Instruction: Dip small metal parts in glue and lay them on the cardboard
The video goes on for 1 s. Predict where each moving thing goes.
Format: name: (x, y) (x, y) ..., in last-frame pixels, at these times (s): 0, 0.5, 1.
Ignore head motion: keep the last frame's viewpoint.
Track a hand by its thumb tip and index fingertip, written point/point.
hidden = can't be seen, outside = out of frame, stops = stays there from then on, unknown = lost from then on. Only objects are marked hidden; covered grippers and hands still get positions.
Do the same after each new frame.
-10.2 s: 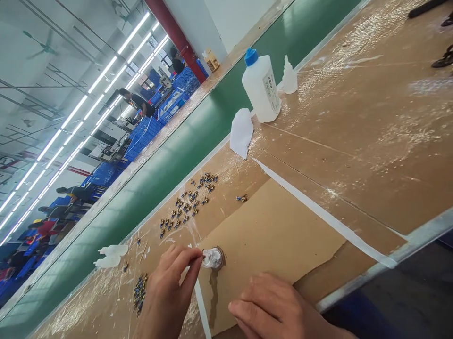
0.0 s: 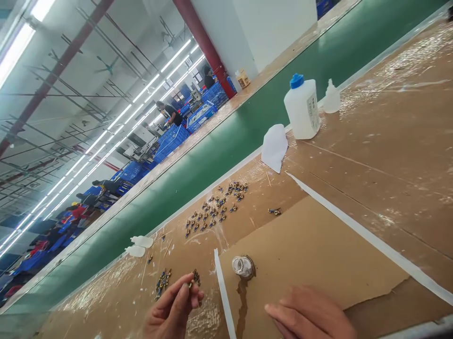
small metal part: (191, 283) (225, 265) (236, 258)
left hand: (190, 287)/(189, 277) (222, 271)/(222, 266) (235, 264)/(234, 261)

